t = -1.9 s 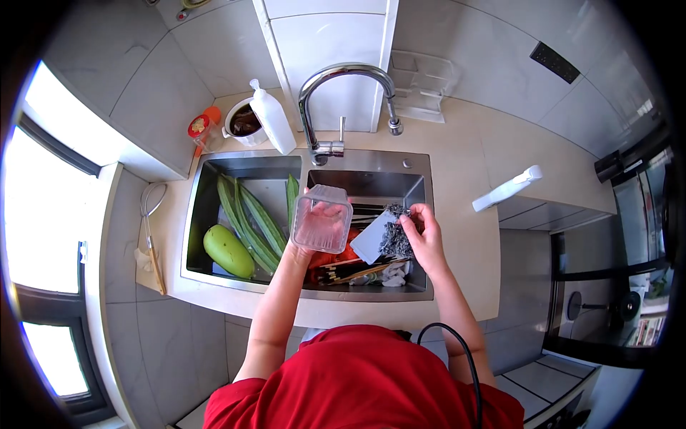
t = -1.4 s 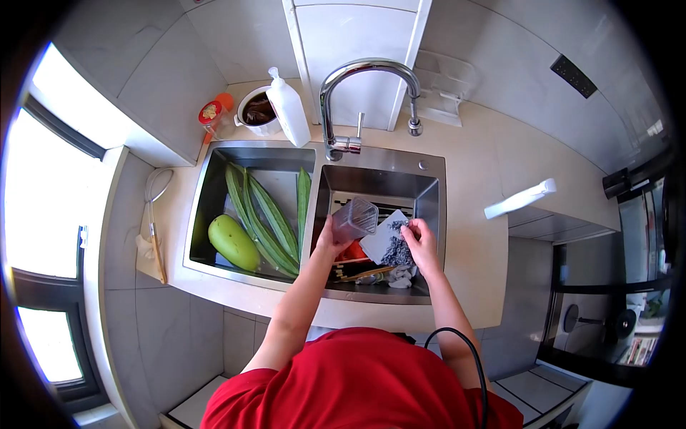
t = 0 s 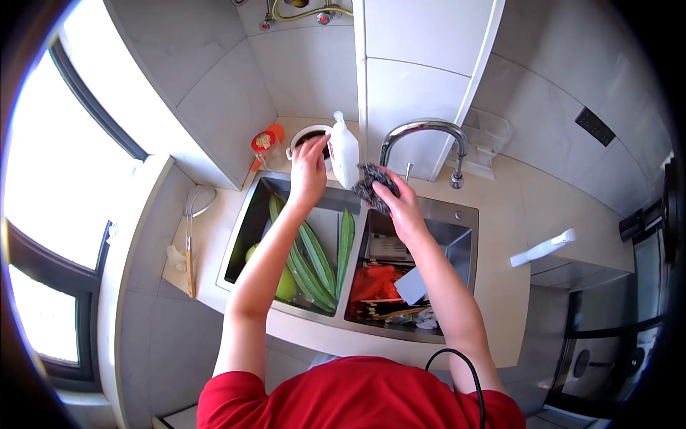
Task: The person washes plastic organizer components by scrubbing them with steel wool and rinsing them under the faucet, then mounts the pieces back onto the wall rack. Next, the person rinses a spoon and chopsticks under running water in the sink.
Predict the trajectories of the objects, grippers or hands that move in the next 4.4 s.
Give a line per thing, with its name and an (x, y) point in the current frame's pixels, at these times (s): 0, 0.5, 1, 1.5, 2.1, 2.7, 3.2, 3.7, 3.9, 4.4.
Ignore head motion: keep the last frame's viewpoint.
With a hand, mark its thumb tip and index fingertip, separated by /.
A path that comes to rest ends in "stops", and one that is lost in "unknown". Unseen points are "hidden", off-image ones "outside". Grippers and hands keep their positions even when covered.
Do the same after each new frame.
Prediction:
clear ribbed plastic container: (388, 249) (388, 249) (388, 249) (388, 249) (390, 245) (425, 257) (423, 256) (442, 255) (446, 262) (440, 249)
steel wool scrubber: (374, 186) (342, 140) (341, 143) (347, 150) (456, 263) (469, 256) (444, 259) (454, 262) (447, 259) (441, 238)
left hand: (319, 156)/(329, 136) (324, 136)/(339, 113) (324, 137)/(338, 115) (325, 136)/(338, 117) (397, 264)/(401, 229) (424, 270)/(428, 236) (424, 270)/(443, 235) (435, 269)/(461, 238) (438, 273)/(466, 249) (441, 264)/(445, 195)
right hand: (378, 185)/(374, 169) (348, 133)/(346, 127) (348, 136)/(346, 128) (355, 145)/(352, 135) (463, 261)/(461, 252) (476, 260)/(472, 246) (446, 268)/(448, 258) (456, 272)/(464, 250) (446, 270)/(443, 259) (456, 249)/(448, 236)

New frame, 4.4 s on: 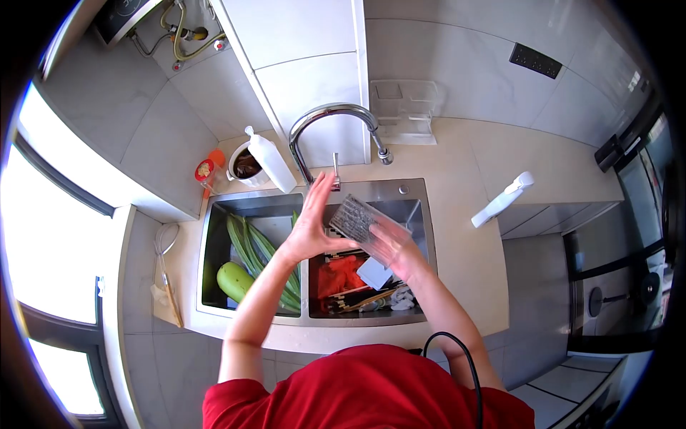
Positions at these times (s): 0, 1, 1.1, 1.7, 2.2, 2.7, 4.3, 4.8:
steel wool scrubber: (356, 220) (353, 222) (351, 222) (348, 224) (336, 217) (336, 220) (331, 214) (346, 216)
left hand: (357, 246)/(341, 176) (364, 234)/(362, 198) (365, 237)/(362, 197) (359, 237)/(357, 198) (345, 229)/(346, 189) (344, 231)/(343, 193) (332, 220)/(343, 183) (343, 223)/(342, 199)
right hand: (373, 227)/(367, 215) (372, 239)/(364, 221) (371, 234)/(362, 215) (372, 241)/(363, 221) (363, 234)/(353, 210) (361, 237)/(350, 214) (354, 234)/(342, 212) (354, 241)/(349, 219)

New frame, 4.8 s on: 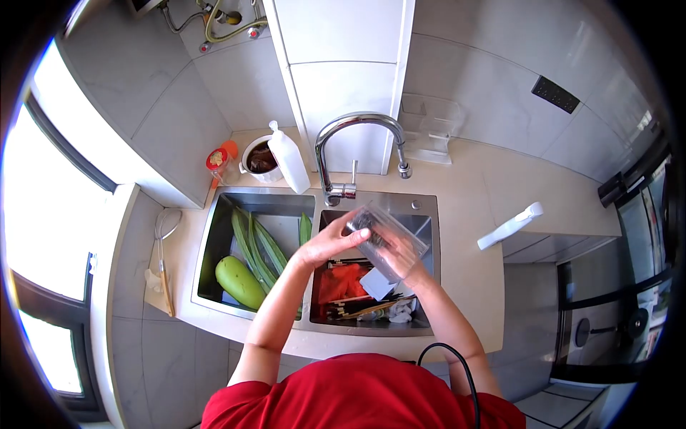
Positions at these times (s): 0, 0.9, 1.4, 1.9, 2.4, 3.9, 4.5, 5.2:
clear ribbed plastic container: (386, 241) (389, 242) (388, 247) (378, 245) (381, 246) (354, 236) (357, 241) (364, 258)
steel wool scrubber: (367, 226) (369, 224) (366, 228) (363, 225) (360, 231) (365, 259) (370, 266) (363, 227)
left hand: (368, 233)/(365, 208) (377, 243)/(378, 197) (378, 244)/(379, 200) (367, 243)/(372, 200) (373, 243)/(370, 201) (349, 219)/(343, 202) (336, 230)/(358, 221) (343, 245)/(371, 246)
right hand: (372, 251)/(368, 229) (376, 253)/(369, 227) (380, 248)/(372, 227) (371, 241)/(363, 221) (367, 251)/(363, 229) (373, 274)/(363, 253) (380, 258)/(369, 256) (367, 242)/(365, 230)

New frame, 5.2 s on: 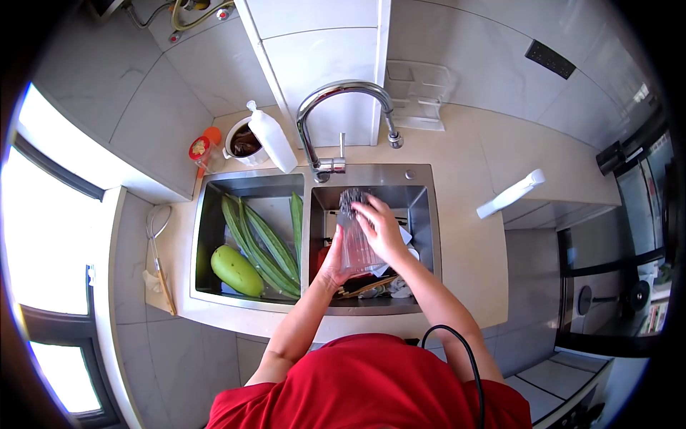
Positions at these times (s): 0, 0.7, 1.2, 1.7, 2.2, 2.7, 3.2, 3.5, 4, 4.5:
clear ribbed plastic container: (358, 236) (346, 231) (348, 231) (360, 233) (358, 233) (354, 237) (356, 246) (355, 245) (348, 232) (346, 224)
steel wool scrubber: (355, 204) (355, 239) (360, 234) (374, 207) (356, 218) (352, 224) (350, 220) (385, 209) (406, 206) (392, 228)
left hand: (335, 225)/(365, 223) (325, 219)/(354, 220) (333, 219)/(358, 223) (337, 224)/(364, 224) (339, 224)/(364, 227) (337, 229)/(358, 233) (348, 238)/(364, 242) (335, 231)/(362, 236) (328, 222)/(356, 225) (328, 215)/(353, 210)
right hand: (360, 219)/(357, 207) (363, 256)/(361, 248) (364, 252)/(363, 243) (367, 216)/(373, 204) (370, 238)/(366, 227) (359, 244)/(360, 235) (355, 226)/(355, 212) (391, 209)/(392, 201) (411, 211)/(416, 202) (398, 233)/(406, 219)

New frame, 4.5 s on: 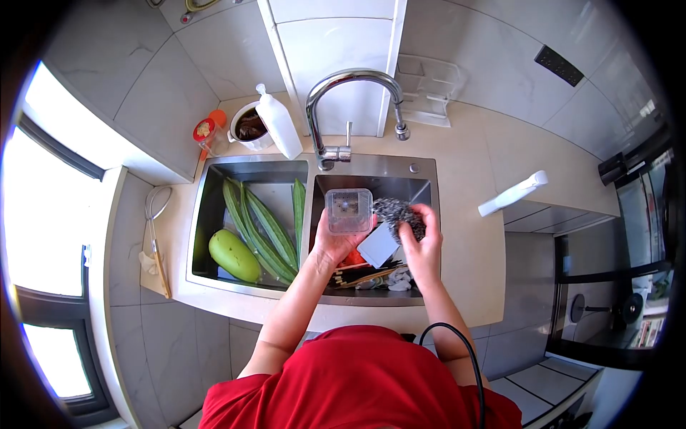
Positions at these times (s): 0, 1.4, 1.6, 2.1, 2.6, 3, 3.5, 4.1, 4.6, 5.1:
clear ribbed plastic container: (349, 211) (378, 220) (374, 221) (375, 222) (381, 223) (379, 228) (370, 222) (385, 233) (375, 231) (382, 236)
steel wool scrubber: (398, 217) (362, 206) (358, 206) (359, 213) (359, 214) (360, 216) (349, 209) (363, 217) (354, 215) (363, 227)
left hand: (333, 201)/(357, 198) (363, 220)/(360, 187) (359, 225)/(360, 179) (358, 215)/(362, 182) (357, 228)/(359, 182) (358, 217)/(365, 188) (343, 212)/(351, 178) (369, 220)/(374, 193) (350, 217)/(360, 202) (358, 226)/(367, 191)
right hand: (403, 222)/(412, 209) (369, 219)/(365, 194) (366, 223)/(363, 192) (380, 209)/(369, 194) (362, 229)/(357, 199) (379, 217)/(368, 198) (367, 234)/(362, 195) (382, 238)/(380, 214) (363, 243)/(351, 208) (375, 250)/(361, 210)

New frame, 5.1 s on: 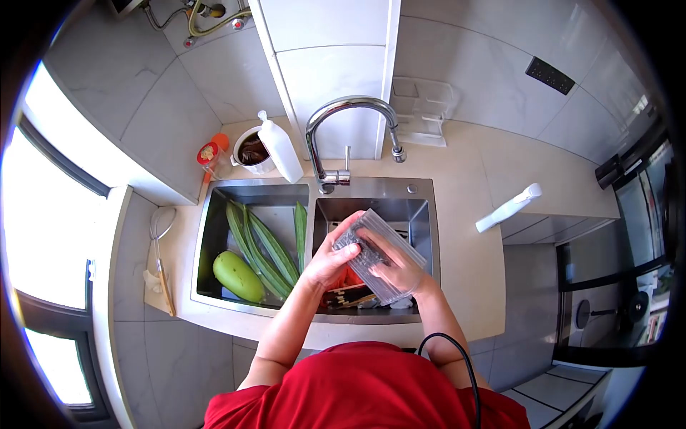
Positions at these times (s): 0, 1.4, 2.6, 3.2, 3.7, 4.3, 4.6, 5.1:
clear ribbed plastic container: (379, 255) (371, 258) (365, 222) (363, 206) (363, 203) (364, 201) (371, 206) (365, 200)
steel wool scrubber: (361, 248) (357, 242) (350, 210) (350, 193) (345, 191) (349, 191) (353, 197) (351, 190)
left hand: (357, 247)/(365, 214) (345, 242)/(361, 214) (346, 201)/(356, 199) (343, 181)/(356, 182) (338, 179)/(350, 180) (343, 178)/(355, 181) (342, 181)/(359, 187) (345, 172)/(357, 172)
right hand: (373, 268)/(359, 232) (363, 263)/(358, 230) (350, 224)/(351, 204) (363, 203)/(355, 189) (348, 201)/(345, 174) (354, 190)/(343, 184) (362, 207)/(350, 193) (356, 195)/(349, 184)

